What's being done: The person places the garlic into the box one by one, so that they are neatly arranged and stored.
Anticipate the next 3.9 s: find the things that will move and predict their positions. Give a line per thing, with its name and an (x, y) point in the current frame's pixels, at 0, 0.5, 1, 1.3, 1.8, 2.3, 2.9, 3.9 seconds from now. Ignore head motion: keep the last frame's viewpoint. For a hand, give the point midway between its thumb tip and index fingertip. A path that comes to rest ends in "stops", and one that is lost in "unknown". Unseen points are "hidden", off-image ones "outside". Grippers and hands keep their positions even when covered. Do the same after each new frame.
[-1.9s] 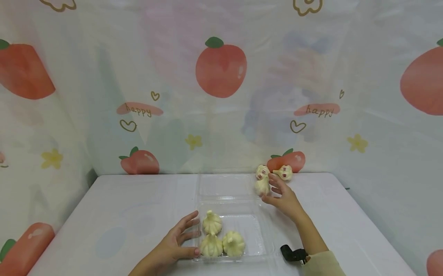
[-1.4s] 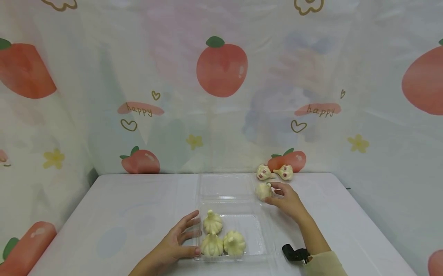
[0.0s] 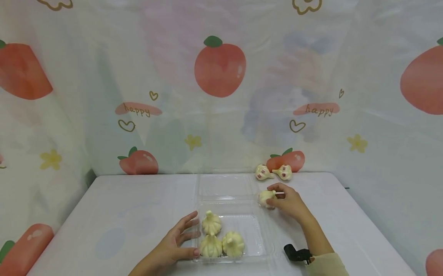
white garlic bulb: (267, 199) (269, 195) (270, 191) (268, 189) (261, 189) (252, 192) (229, 209) (230, 221)
right hand: (274, 194) (276, 191) (277, 187) (276, 187) (268, 187) (259, 191) (236, 209) (235, 219)

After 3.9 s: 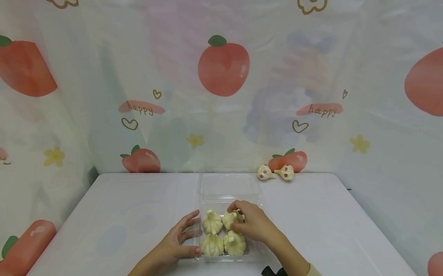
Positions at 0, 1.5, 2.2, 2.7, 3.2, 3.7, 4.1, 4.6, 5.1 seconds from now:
right hand: (237, 219) (246, 204) (259, 194) (271, 188) (280, 182) (284, 182) (290, 181) (293, 176) (289, 171)

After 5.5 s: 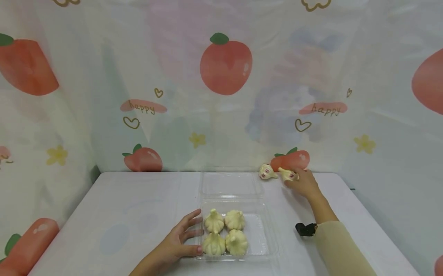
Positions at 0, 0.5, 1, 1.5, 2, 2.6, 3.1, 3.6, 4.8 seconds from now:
white garlic bulb: (288, 176) (294, 186) (295, 186) (288, 190) (278, 193) (268, 201) (260, 208) (258, 223) (258, 243)
right hand: (295, 175) (298, 182) (296, 184) (290, 186) (283, 189) (273, 198) (265, 208) (262, 222) (264, 240)

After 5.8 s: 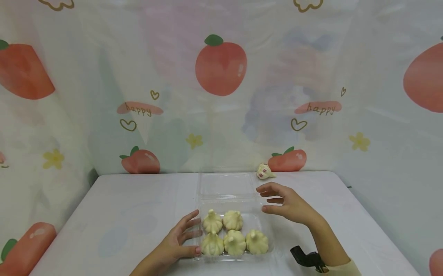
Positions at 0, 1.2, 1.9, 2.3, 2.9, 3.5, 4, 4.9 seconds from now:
white garlic bulb: (264, 171) (264, 171) (264, 172) (262, 175) (274, 174) (278, 178) (275, 185) (260, 201)
right hand: (267, 199) (283, 170) (273, 172) (271, 173) (278, 170) (283, 179) (280, 185) (265, 202)

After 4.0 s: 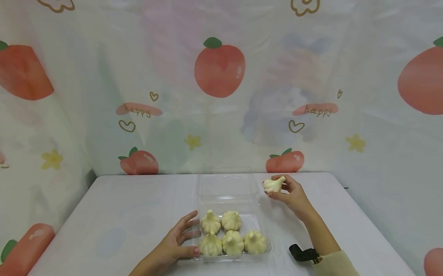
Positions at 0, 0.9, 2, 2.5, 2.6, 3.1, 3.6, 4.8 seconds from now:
white garlic bulb: (273, 186) (258, 201) (250, 218) stops
right hand: (277, 186) (263, 202) (256, 218) (256, 211) (257, 205) (264, 192) (266, 191) (269, 193)

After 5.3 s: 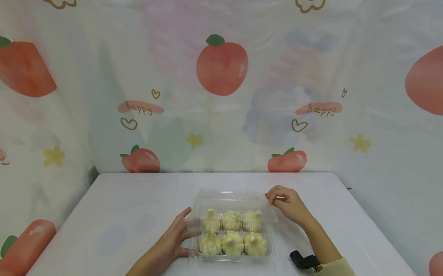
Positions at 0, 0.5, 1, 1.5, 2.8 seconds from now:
left hand: (197, 210) (201, 225) (208, 257) (208, 260) (208, 262)
right hand: (277, 201) (278, 206) (280, 209) (284, 223) (282, 256)

